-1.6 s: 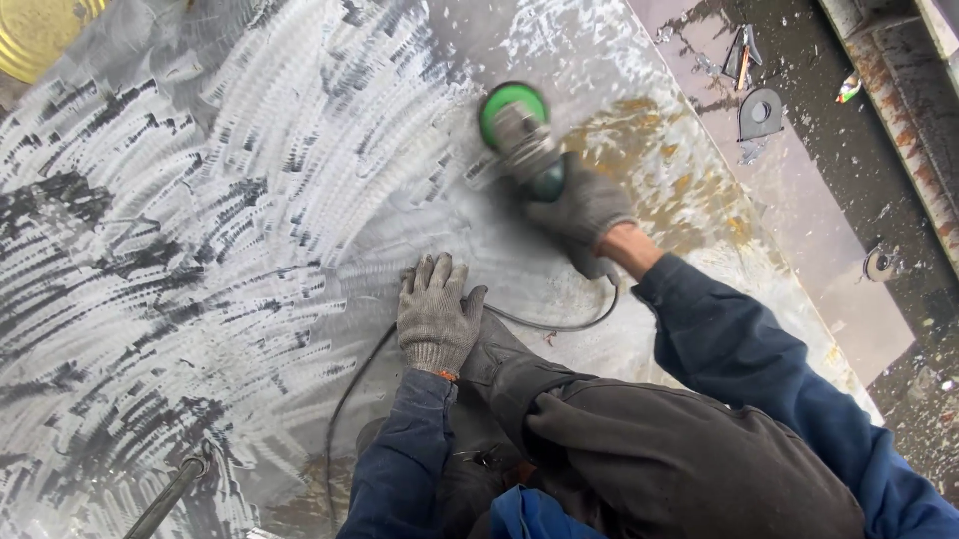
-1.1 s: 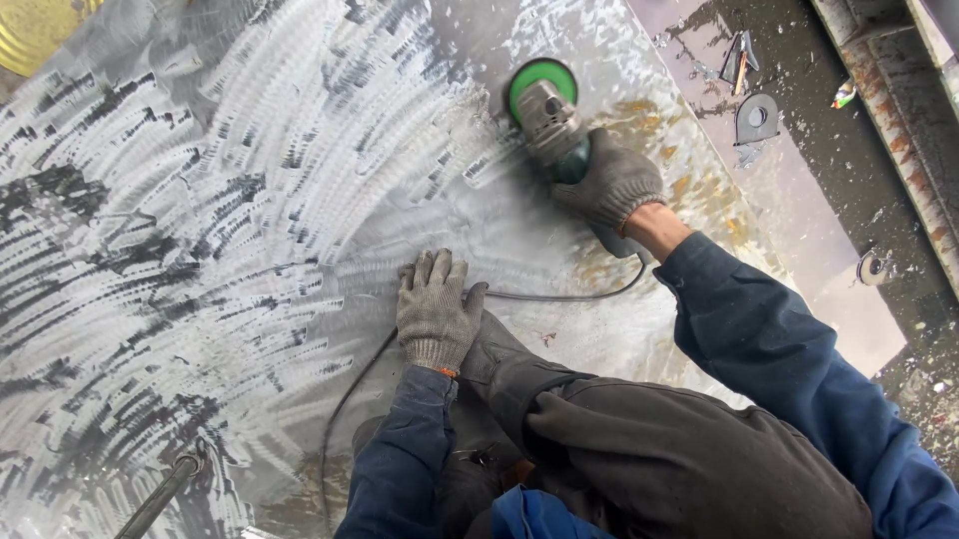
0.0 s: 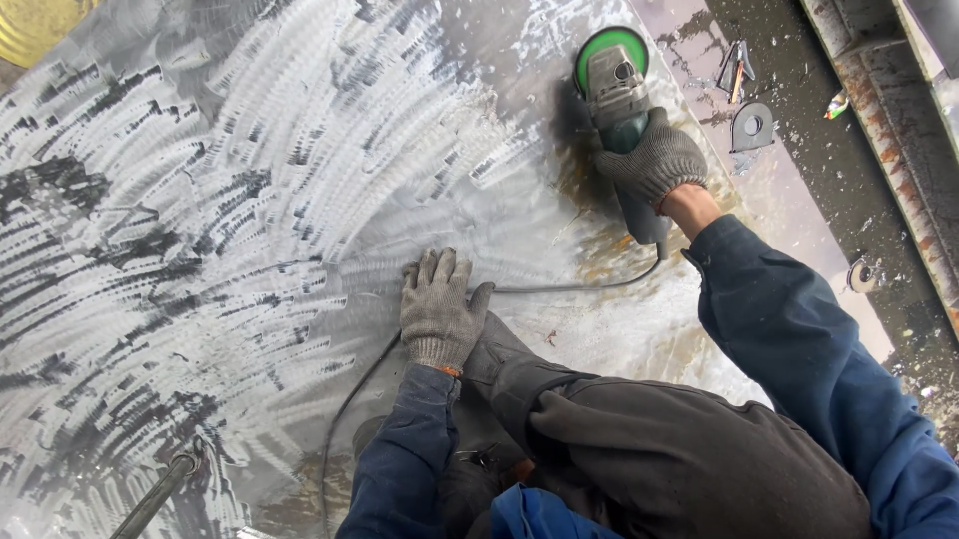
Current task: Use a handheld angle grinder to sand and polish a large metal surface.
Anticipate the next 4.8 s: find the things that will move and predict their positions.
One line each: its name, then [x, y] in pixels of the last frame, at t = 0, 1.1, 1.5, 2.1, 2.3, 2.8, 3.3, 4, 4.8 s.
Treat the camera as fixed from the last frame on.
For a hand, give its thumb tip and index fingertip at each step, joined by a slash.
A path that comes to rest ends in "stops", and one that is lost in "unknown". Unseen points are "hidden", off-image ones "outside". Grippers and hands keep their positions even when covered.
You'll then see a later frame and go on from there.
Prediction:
corded angle grinder with green disc: [622, 127] [620, 100] [649, 75] [703, 164] [612, 190] [686, 161] [678, 161] [690, 149] [627, 171]
right hand: [603, 156]/[658, 120] [595, 129]/[640, 107] [618, 104]/[681, 82] [663, 185]/[711, 180] [592, 225]/[635, 190] [652, 174]/[704, 168] [647, 180]/[697, 171] [654, 163]/[704, 162] [609, 199]/[662, 168]

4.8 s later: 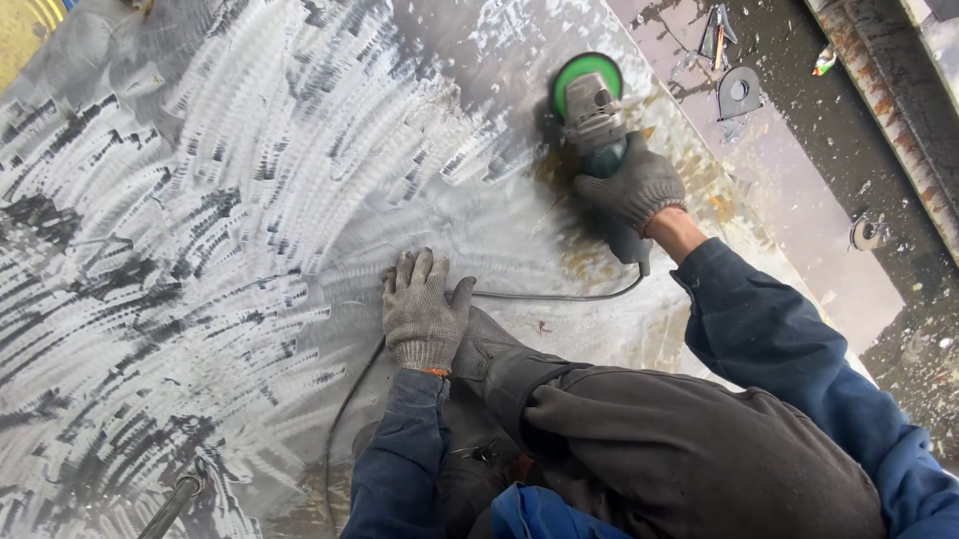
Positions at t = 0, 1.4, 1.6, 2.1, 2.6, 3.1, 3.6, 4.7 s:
corded angle grinder with green disc: [602, 151] [630, 150] [515, 215] [658, 155] [667, 171] [546, 214] [566, 217] [710, 173]
left hand: [473, 280]/[442, 258] [473, 277]/[440, 257] [471, 280]/[439, 260] [471, 277]/[438, 259] [465, 277]/[440, 269] [464, 285]/[444, 284] stops
right hand: [586, 182]/[638, 144] [599, 180]/[648, 156] [518, 251]/[539, 202] [624, 172]/[677, 159] [632, 190]/[685, 178] [537, 253]/[571, 211] [555, 254]/[594, 216] [677, 183]/[730, 181]

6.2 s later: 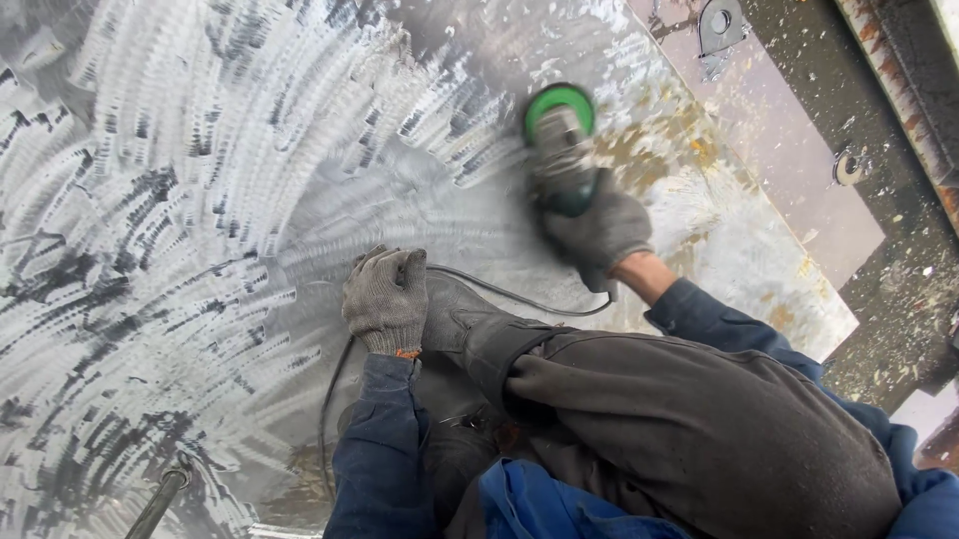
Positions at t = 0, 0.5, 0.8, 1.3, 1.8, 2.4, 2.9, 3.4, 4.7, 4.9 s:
corded angle grinder with green disc: [566, 181] [662, 158] [515, 216] [583, 174] [682, 141] [695, 138] [680, 130] [641, 93] [725, 202] [637, 124]
right hand: [553, 219]/[602, 191] [624, 173]/[680, 159] [512, 255]/[536, 200] [558, 208]/[612, 176] [643, 149]/[691, 155] [656, 146]/[706, 157] [639, 143]/[693, 146] [614, 108]/[646, 108] [694, 196]/[725, 219] [601, 147]/[656, 135]

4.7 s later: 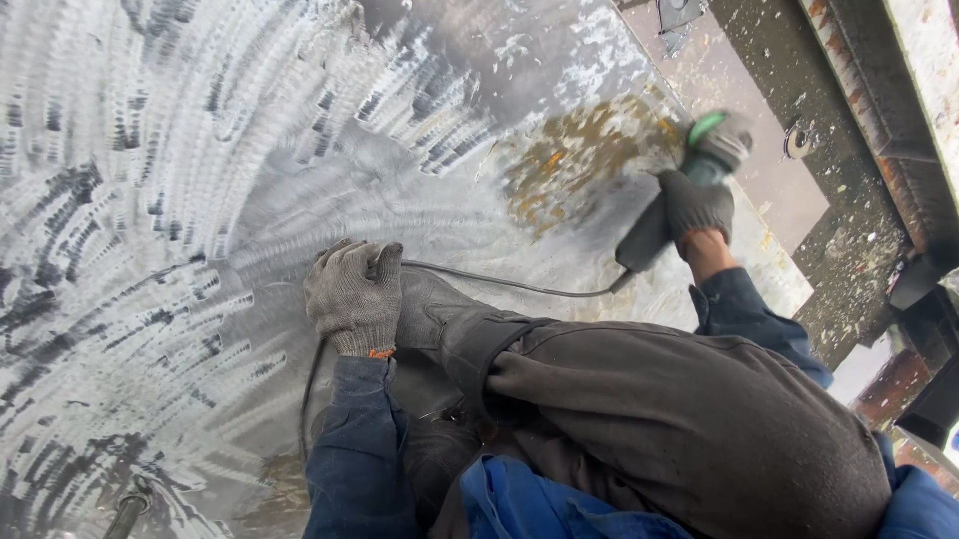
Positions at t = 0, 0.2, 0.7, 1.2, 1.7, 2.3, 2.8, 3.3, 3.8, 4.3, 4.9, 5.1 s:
corded angle grinder with green disc: [694, 180] [607, 102] [701, 178] [606, 148] [596, 152] [689, 177] [639, 156] [627, 179] [702, 188] [555, 148] [607, 162] [520, 146]
right hand: [664, 175]/[693, 197] [572, 127]/[626, 113] [674, 160]/[703, 184] [575, 166]/[621, 155] [560, 168]/[611, 156] [659, 172]/[686, 190] [608, 164]/[649, 164] [594, 191]/[642, 188] [666, 185]/[701, 202] [525, 182]/[576, 151] [574, 188]/[625, 169] [499, 183]/[547, 148]

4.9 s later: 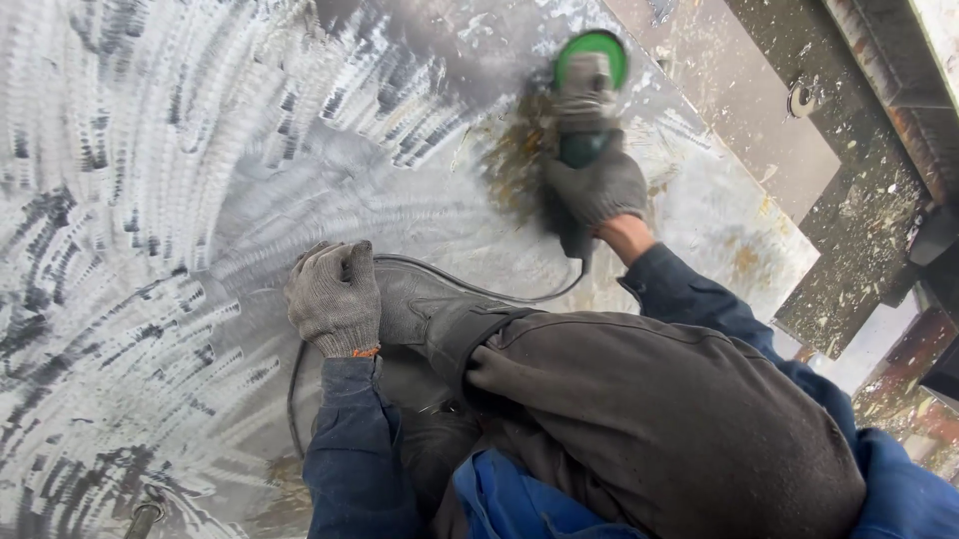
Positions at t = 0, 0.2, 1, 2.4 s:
corded angle grinder with green disc: [583, 138] [490, 129] [631, 122] [653, 189]
right hand: [551, 167]/[603, 143] [472, 169]/[519, 128] [602, 138]/[629, 137] [619, 192]/[658, 201]

